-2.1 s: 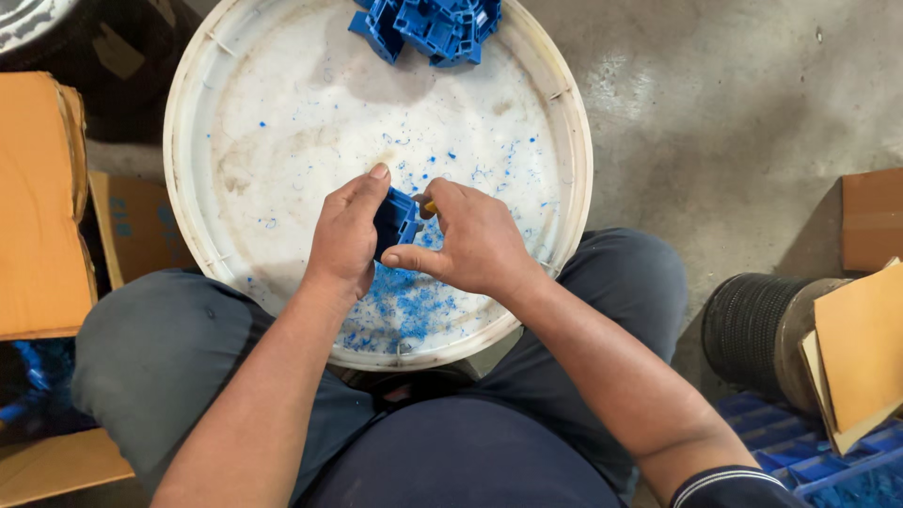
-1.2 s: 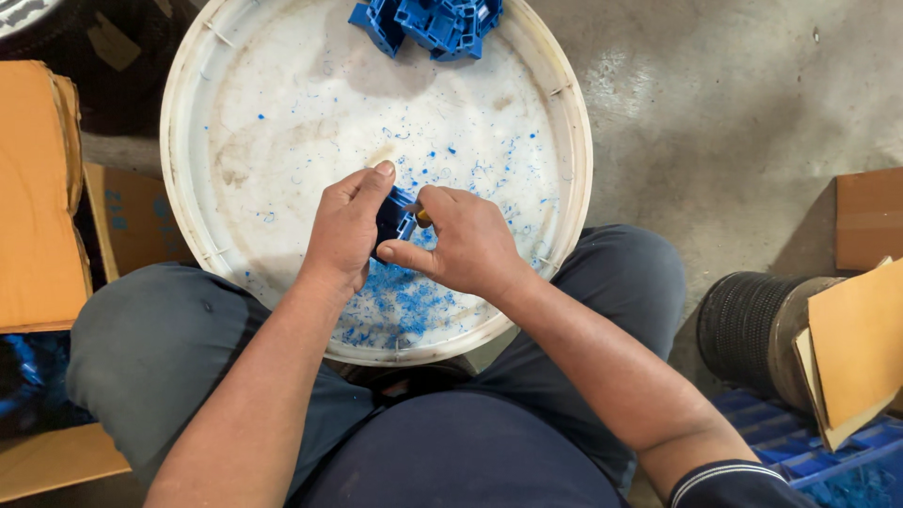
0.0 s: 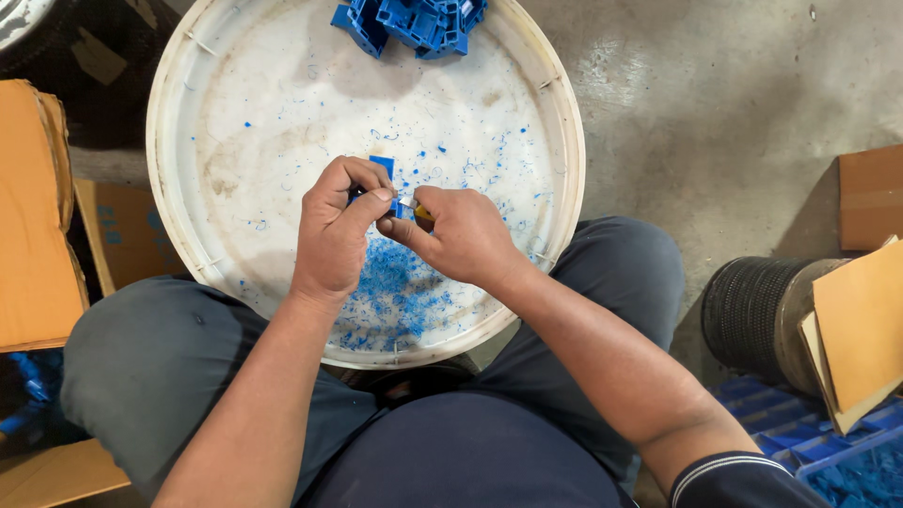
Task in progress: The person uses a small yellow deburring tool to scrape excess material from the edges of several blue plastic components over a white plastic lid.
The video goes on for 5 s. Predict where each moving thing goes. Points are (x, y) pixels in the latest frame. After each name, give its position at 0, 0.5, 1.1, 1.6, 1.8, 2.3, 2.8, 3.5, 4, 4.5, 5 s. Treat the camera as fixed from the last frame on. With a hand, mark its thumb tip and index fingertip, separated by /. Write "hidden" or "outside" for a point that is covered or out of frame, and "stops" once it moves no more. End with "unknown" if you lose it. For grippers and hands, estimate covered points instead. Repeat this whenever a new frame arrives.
blue plastic component: (380, 188) (377, 190) (368, 218) (361, 220) (362, 218) (369, 221) (370, 217) stops
yellow utility knife: (425, 213) (443, 223) (398, 231) (392, 232) (393, 231) (395, 227) (425, 204) (411, 217) (409, 225) (405, 229) (408, 234)
left hand: (383, 197)/(376, 197) (387, 183)/(376, 192) (354, 157)/(348, 201) (346, 158)/(342, 206) (349, 159)/(345, 206) (356, 160)/(349, 208) (380, 167)/(364, 194) (379, 168)/(375, 198) (380, 166)/(377, 201) (368, 157)/(371, 193) (373, 159)/(375, 193)
right hand: (379, 231)/(433, 231) (381, 233)/(432, 239) (390, 234)/(389, 227) (380, 237)/(381, 227) (380, 237)/(382, 224) (382, 235)/(387, 215) (393, 222)/(407, 201) (371, 262)/(410, 217) (367, 273)/(409, 224) (367, 267)/(406, 229) (368, 271)/(412, 235)

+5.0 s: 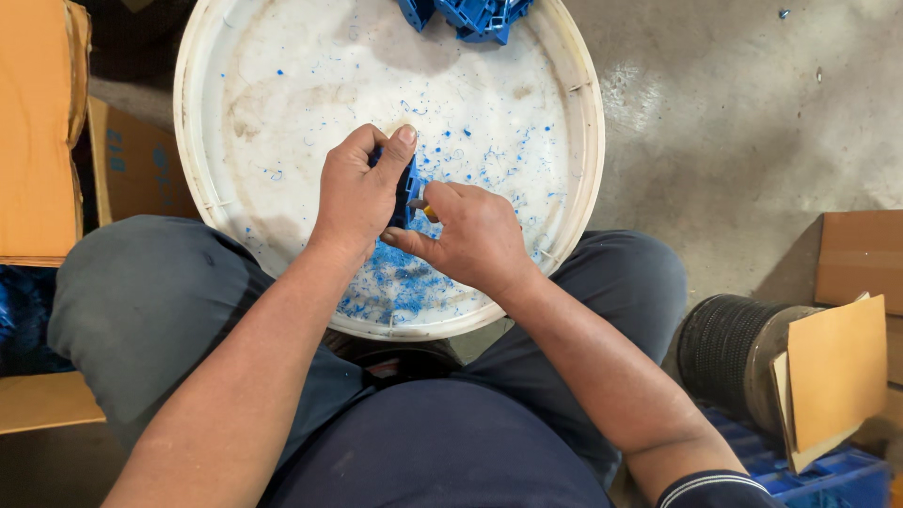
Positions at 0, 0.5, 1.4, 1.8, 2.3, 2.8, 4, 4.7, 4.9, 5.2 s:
yellow utility knife: (430, 212) (431, 212) (442, 205) (443, 208) (450, 189) (438, 191) (431, 199) (430, 201) (427, 207) (428, 235)
left hand: (410, 130)/(403, 166) (408, 130)/(399, 169) (362, 119)/(377, 153) (364, 115)/(378, 149) (398, 126)/(398, 162) (404, 135)/(404, 165) (384, 126)/(383, 159) (385, 125)/(384, 158) (392, 129)/(388, 161) (394, 128)/(387, 159)
right hand: (386, 242)/(432, 214) (386, 241)/(433, 215) (403, 209)/(443, 226) (410, 200)/(437, 222) (455, 165)/(455, 177) (428, 182)/(442, 188) (393, 228)/(427, 197) (393, 227)/(431, 205) (388, 237)/(433, 214) (390, 245)/(443, 252)

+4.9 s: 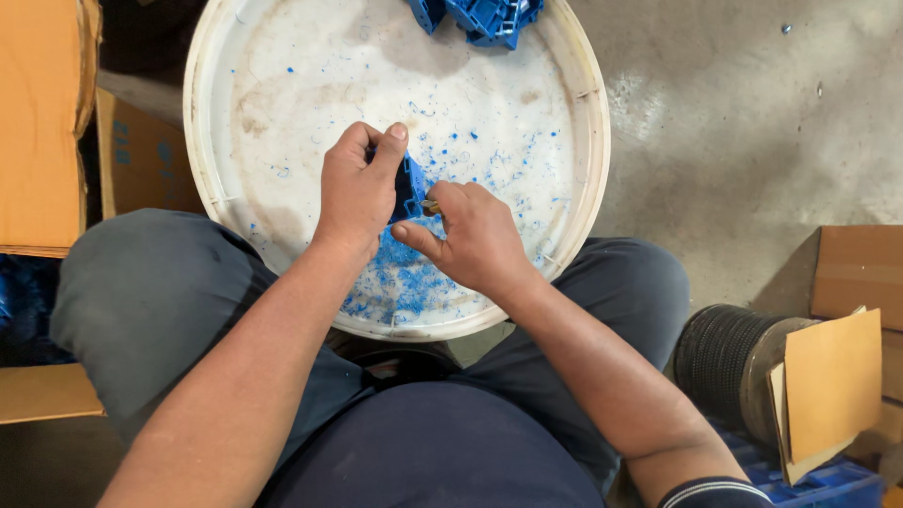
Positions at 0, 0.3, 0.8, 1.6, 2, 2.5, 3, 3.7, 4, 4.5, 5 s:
blue plastic component: (406, 188) (405, 187) (409, 165) (411, 183) (409, 169) (423, 193) (420, 195) (421, 198) (420, 196) (418, 193) (415, 183)
yellow utility knife: (433, 206) (433, 234) (457, 220) (453, 213) (455, 202) (455, 191) (452, 188) (451, 200) (445, 216) (442, 221) (469, 182)
left hand: (401, 127)/(396, 159) (404, 126)/(395, 156) (396, 130)/(402, 143) (394, 142)/(393, 161) (387, 137)/(391, 136) (423, 145)/(416, 150) (415, 147)/(409, 153) (417, 152)/(410, 158) (414, 148)/(407, 158) (413, 146)/(405, 156) (395, 143)/(416, 153)
right hand: (394, 234)/(438, 213) (396, 242)/(447, 251) (434, 200)/(422, 214) (405, 225)/(451, 221) (411, 221)/(456, 226) (429, 196)/(441, 200) (408, 248)/(441, 203) (402, 239)/(447, 214) (399, 230)/(450, 231) (401, 229)/(451, 238) (441, 186)/(445, 192)

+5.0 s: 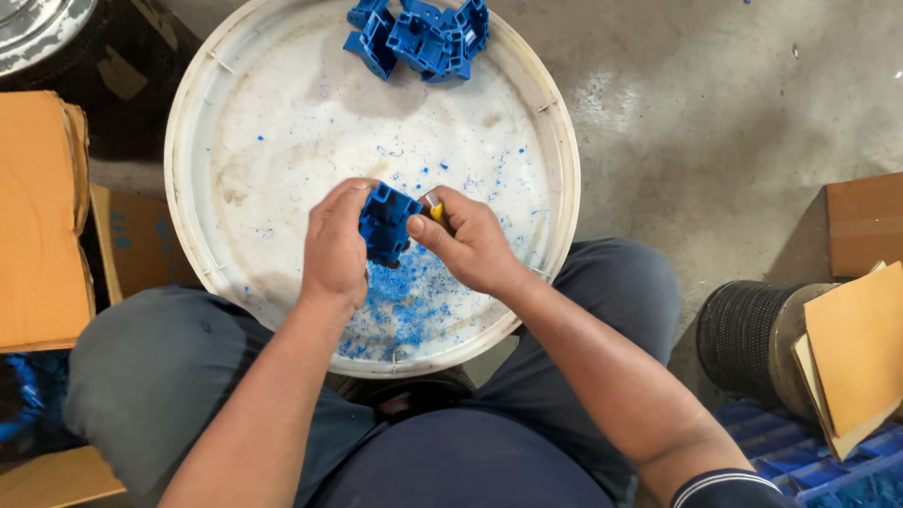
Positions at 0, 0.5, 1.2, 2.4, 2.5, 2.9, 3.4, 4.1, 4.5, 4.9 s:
blue plastic component: (387, 222) (392, 227) (386, 220) (380, 221) (379, 212) (384, 207) (382, 203) (387, 229) stops
yellow utility knife: (437, 212) (427, 219) (429, 215) (426, 227) (424, 226) (425, 230) (426, 235) (419, 221) (418, 226) (419, 233)
left hand: (361, 188)/(383, 193) (371, 182)/(388, 204) (352, 178)/(365, 217) (374, 187)/(374, 205) (376, 197)/(372, 199) (386, 211)/(378, 199) (387, 199)/(380, 201) (377, 184)/(383, 212) (383, 186)/(388, 211) (385, 187)/(388, 213)
right hand: (408, 222)/(418, 224) (388, 251)/(428, 228) (390, 247)/(426, 224) (390, 246)/(428, 242) (388, 247)/(425, 244) (386, 247)/(431, 248) (390, 238)/(435, 251) (378, 281)/(415, 228) (379, 298)/(418, 227) (377, 287)/(421, 235)

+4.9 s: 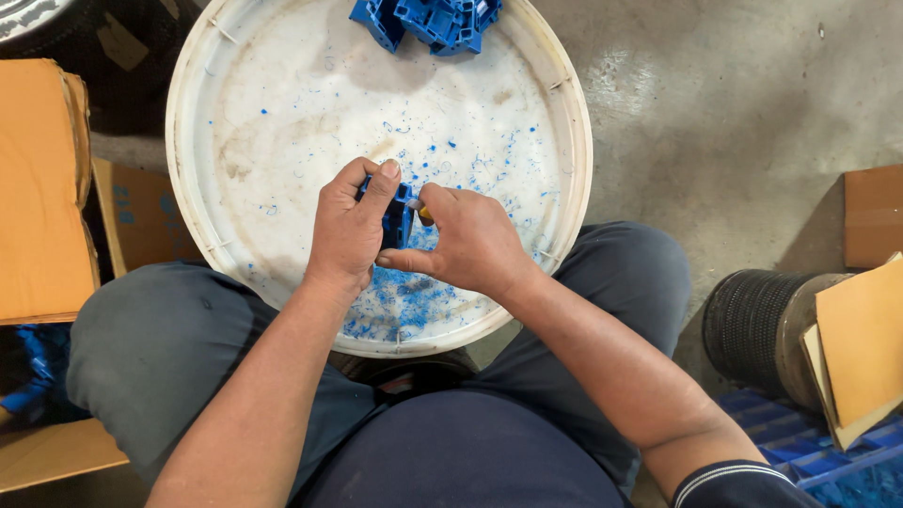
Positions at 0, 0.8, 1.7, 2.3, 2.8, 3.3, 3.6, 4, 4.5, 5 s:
blue plastic component: (395, 214) (392, 208) (390, 209) (374, 194) (382, 190) (384, 191) (384, 192) (400, 223) (383, 209) (381, 199)
left hand: (391, 163)/(394, 191) (385, 160)/(389, 190) (379, 157)/(384, 189) (338, 147)/(348, 167) (340, 155)/(355, 168) (344, 156)/(356, 173) (354, 154)/(358, 165) (393, 168)/(389, 192) (367, 149)/(370, 178) (352, 143)/(358, 177)
right hand: (383, 268)/(428, 215) (381, 261)/(420, 230) (378, 257)/(427, 228) (382, 245)/(435, 244) (389, 227)/(434, 232) (391, 220)/(429, 237) (411, 204)/(426, 225) (424, 183)/(436, 191) (412, 213)/(422, 218) (385, 238)/(409, 205)

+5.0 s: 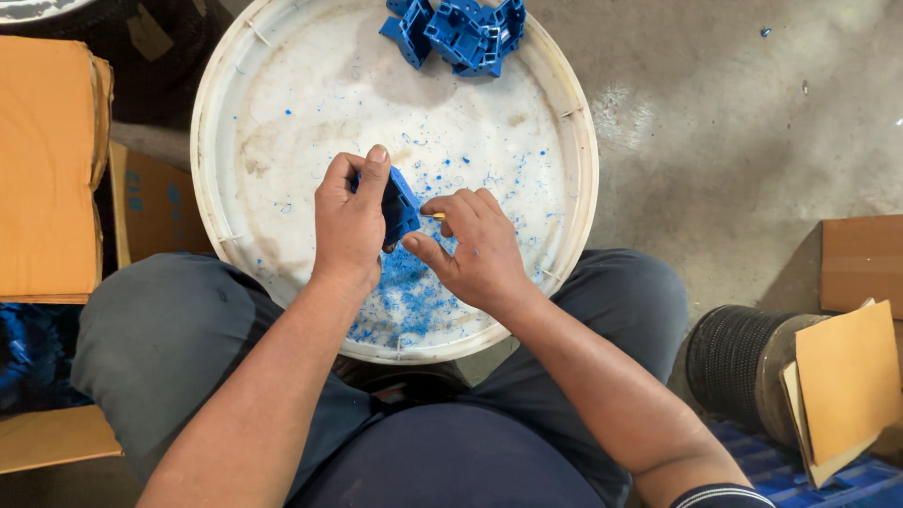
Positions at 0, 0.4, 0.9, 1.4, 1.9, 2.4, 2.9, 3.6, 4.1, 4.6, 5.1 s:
blue plastic component: (399, 206) (401, 210) (402, 210) (403, 208) (405, 224) (409, 224) (523, 319) (561, 432) (435, 300) (358, 246) (362, 243)
yellow utility knife: (440, 216) (436, 219) (434, 222) (443, 217) (462, 225) (464, 230) (537, 361) (589, 436) (518, 384) (419, 278) (400, 283)
left hand: (378, 151)/(379, 183) (382, 153)/(384, 183) (388, 156)/(387, 188) (389, 156)/(386, 189) (409, 170)/(399, 199) (411, 166)/(400, 200) (524, 282)/(520, 298) (544, 403)/(539, 400) (403, 273)/(428, 289) (343, 219)/(338, 230) (346, 213)/(340, 227)
right hand: (402, 244)/(426, 214) (401, 244)/(427, 216) (403, 246)/(428, 223) (406, 249)/(434, 218) (401, 266)/(435, 239) (393, 271)/(437, 239) (505, 354)/(534, 361) (578, 434)/(571, 436) (528, 354)/(507, 330) (432, 295)/(418, 273) (407, 299)/(391, 291)

